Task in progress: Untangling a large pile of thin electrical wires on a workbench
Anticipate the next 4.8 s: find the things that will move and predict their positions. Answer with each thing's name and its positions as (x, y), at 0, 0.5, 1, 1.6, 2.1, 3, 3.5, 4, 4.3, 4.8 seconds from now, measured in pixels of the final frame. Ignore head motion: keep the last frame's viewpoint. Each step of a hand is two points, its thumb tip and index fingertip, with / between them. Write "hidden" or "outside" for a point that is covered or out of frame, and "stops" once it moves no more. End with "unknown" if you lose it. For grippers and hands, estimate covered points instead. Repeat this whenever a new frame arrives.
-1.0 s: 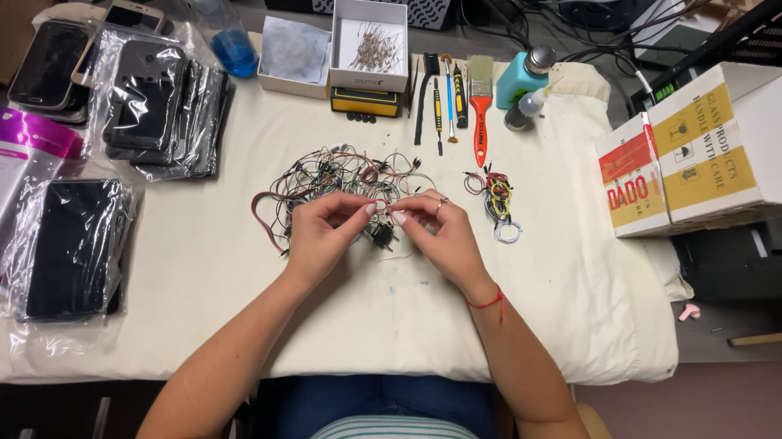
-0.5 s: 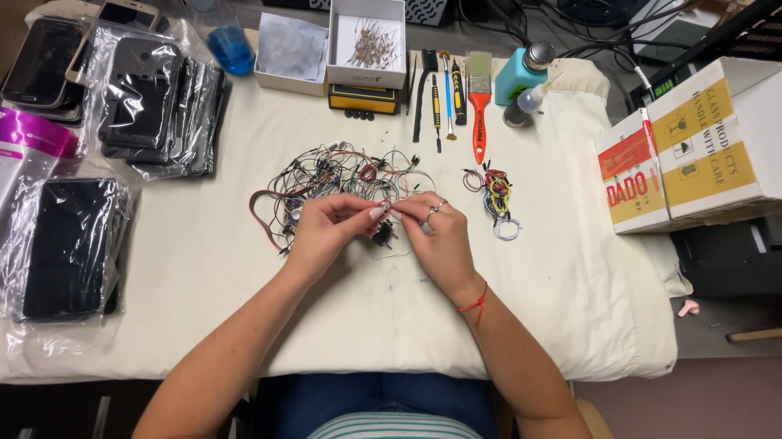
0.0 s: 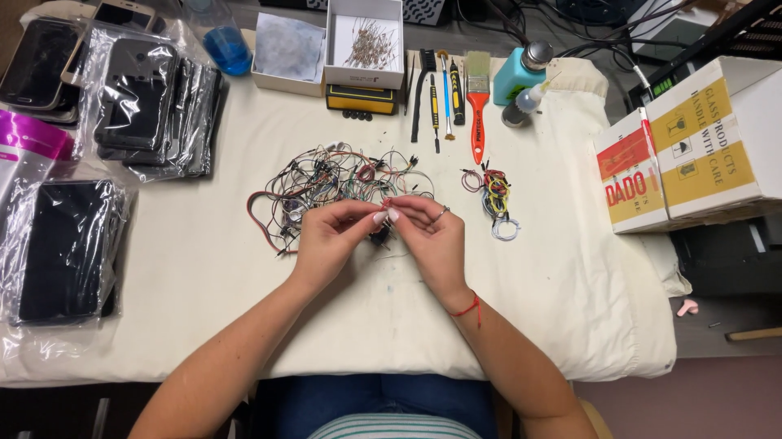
right hand: (392, 213)/(394, 195) (390, 211)/(410, 207) (390, 213)/(393, 204) (388, 212)/(389, 202) (392, 219)/(393, 213) (382, 220)/(382, 208) (389, 213)/(388, 210) stops

